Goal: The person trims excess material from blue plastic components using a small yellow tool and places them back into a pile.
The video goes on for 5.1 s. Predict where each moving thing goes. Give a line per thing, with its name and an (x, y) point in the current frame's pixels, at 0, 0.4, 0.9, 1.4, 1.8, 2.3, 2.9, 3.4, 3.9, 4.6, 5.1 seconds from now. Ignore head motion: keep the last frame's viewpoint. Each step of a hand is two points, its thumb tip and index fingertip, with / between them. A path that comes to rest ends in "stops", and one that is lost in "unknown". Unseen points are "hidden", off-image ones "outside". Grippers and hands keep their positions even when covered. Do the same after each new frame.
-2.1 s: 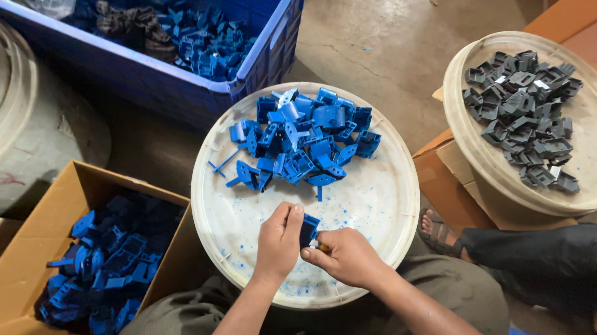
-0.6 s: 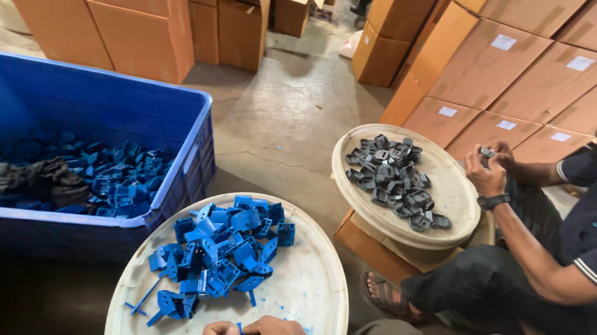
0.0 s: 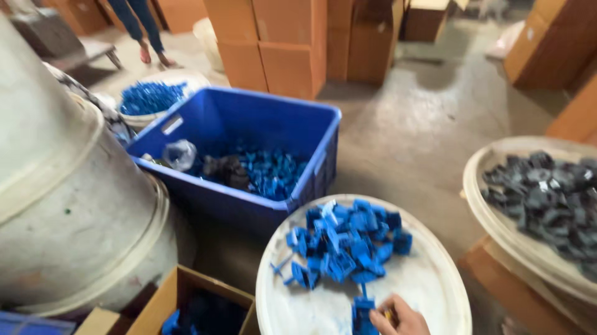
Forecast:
blue plastic component: (363, 316) (371, 328) outside outside outside outside outside outside outside outside outside
small yellow trimming knife: (387, 315) (396, 328) outside outside outside outside outside outside outside outside outside
left hand: (366, 318)/(358, 308) (358, 316)/(349, 303) (357, 333)/(365, 323) (352, 320)/outside (350, 317)/outside (353, 318)/outside (354, 318)/outside (348, 314)/outside (354, 319)/outside (363, 324)/outside (364, 323)/outside
right hand: (377, 315)/(388, 316) (379, 328)/(388, 326) outside outside outside outside outside outside outside outside outside

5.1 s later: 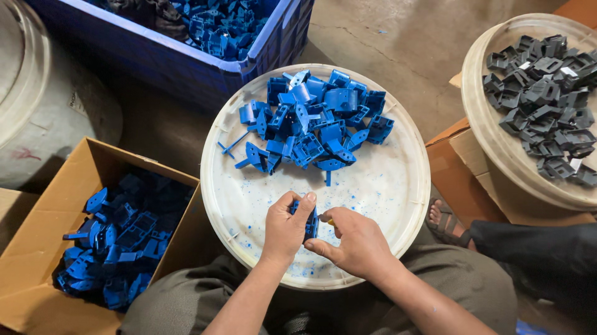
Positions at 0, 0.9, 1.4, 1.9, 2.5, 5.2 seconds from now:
blue plastic component: (309, 221) (308, 224) (309, 223) (307, 222) (306, 221) (301, 206)
small yellow trimming knife: (331, 222) (326, 222) (346, 234) (348, 233) (349, 232) (335, 212)
left hand: (311, 195)/(309, 213) (312, 196)/(308, 215) (309, 194)/(306, 214) (307, 193)/(304, 213) (306, 192)/(305, 213) (301, 188)/(296, 189)
right hand: (308, 248)/(325, 219) (306, 254)/(326, 225) (304, 252)/(328, 235) (306, 250)/(326, 234) (305, 250)/(330, 235) (380, 208)/(387, 199)

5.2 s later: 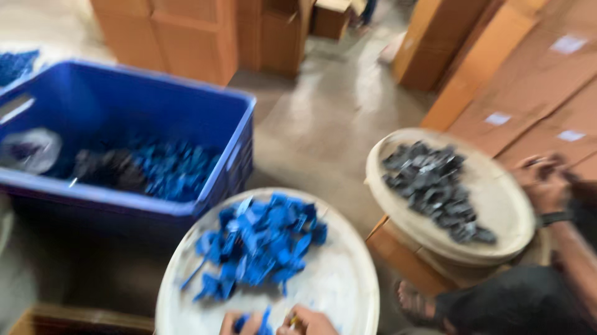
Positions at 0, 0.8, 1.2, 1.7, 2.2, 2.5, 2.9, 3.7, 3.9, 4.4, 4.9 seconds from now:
blue plastic component: (259, 326) (258, 332) (256, 331) outside outside outside outside outside outside outside outside
small yellow trimming knife: (294, 323) outside outside (300, 332) (299, 332) (300, 333) outside outside outside outside outside
left hand: (257, 305)/(252, 308) (256, 324)/(249, 322) (256, 321)/(250, 321) (253, 311)/(251, 322) (254, 311)/(252, 325) (253, 311)/(251, 324) (265, 316)/(257, 324) (247, 312)/(254, 320) (249, 312)/(256, 321) (244, 315)/(251, 319) (240, 316)/(248, 321)
right hand: (333, 307)/(339, 296) outside outside outside outside outside outside outside outside outside outside

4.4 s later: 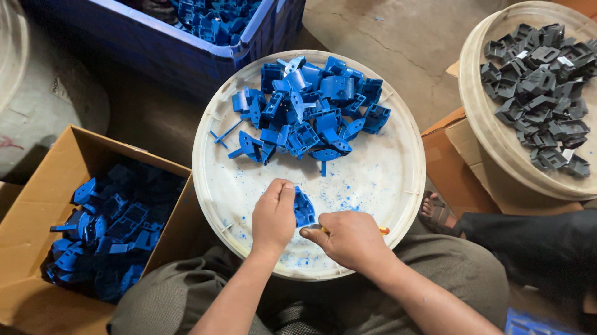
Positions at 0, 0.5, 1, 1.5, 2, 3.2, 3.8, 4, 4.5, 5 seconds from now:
blue plastic component: (302, 208) (301, 206) (309, 214) (315, 203) (287, 199) (288, 211) (291, 210) (294, 208) (285, 199) (265, 193)
small yellow trimming knife: (349, 229) (328, 216) (338, 202) (332, 202) (325, 205) (305, 223) (304, 230) (309, 227) (304, 213) (305, 215)
left hand: (288, 184)/(294, 189) (285, 184)/(291, 191) (297, 189)/(300, 195) (307, 189)/(308, 196) (281, 177)/(278, 184) (281, 194)/(278, 198) (286, 193)/(284, 196) (288, 191)/(290, 186) (278, 183)/(281, 180) (257, 182)/(258, 177)
right hand: (304, 235)/(331, 237) (301, 235)/(319, 218) (323, 212)/(320, 208) (321, 209)/(320, 198) (327, 215)/(321, 204) (307, 239)/(308, 234) (311, 241)/(307, 237) (314, 235)/(303, 231) (306, 213)/(296, 203) (314, 234)/(302, 204)

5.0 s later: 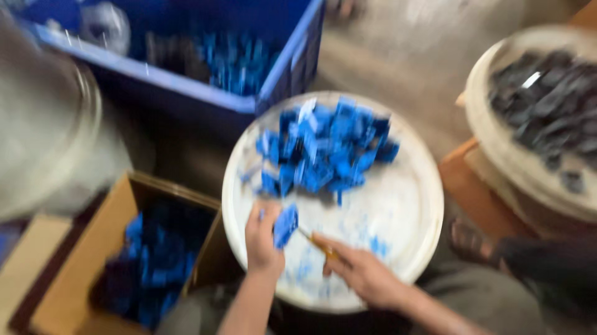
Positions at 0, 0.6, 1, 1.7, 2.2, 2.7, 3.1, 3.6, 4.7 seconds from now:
blue plastic component: (285, 225) (295, 232) (294, 230) (295, 228) (294, 229) (301, 233) (325, 231) (303, 239) (307, 236)
small yellow trimming knife: (322, 245) (319, 246) (324, 245) (312, 236) (311, 236) (341, 221) (348, 217) (333, 245) (324, 242)
left hand: (276, 215)/(277, 210) (289, 217)/(287, 221) (286, 216)/(285, 220) (287, 215)/(285, 221) (286, 215)/(283, 221) (292, 213)/(294, 220) (331, 240)/(325, 214) (327, 264)/(316, 230) (333, 254)/(320, 232)
right hand: (331, 264)/(319, 234) (330, 258)/(316, 236) (328, 259)/(317, 232) (327, 257)/(311, 236) (326, 259)/(312, 236) (338, 238)/(333, 222) (345, 229)/(344, 240) (343, 251)/(332, 233) (334, 251)/(332, 234)

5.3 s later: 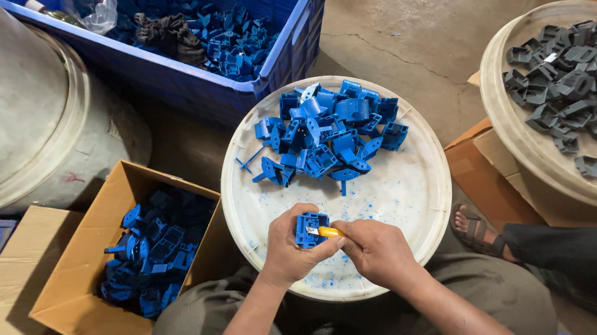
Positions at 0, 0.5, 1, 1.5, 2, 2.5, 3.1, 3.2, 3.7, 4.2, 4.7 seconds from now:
left hand: (341, 244)/(323, 223) (339, 235)/(318, 210) (334, 246)/(321, 219) (333, 245)/(320, 219) (325, 238)/(316, 216) (324, 237)/(318, 217) (325, 241)/(319, 218) (326, 239)/(318, 215) (338, 233)/(317, 211) stops
right hand: (336, 242)/(334, 225) (342, 231)/(335, 221) (339, 238)/(335, 226) (339, 238)/(336, 226) (343, 233)/(336, 224) (342, 232)/(340, 231) (338, 234)/(333, 225) (338, 236)/(332, 221) (339, 229)/(334, 221) (338, 232)/(339, 234) (341, 237)/(339, 234)

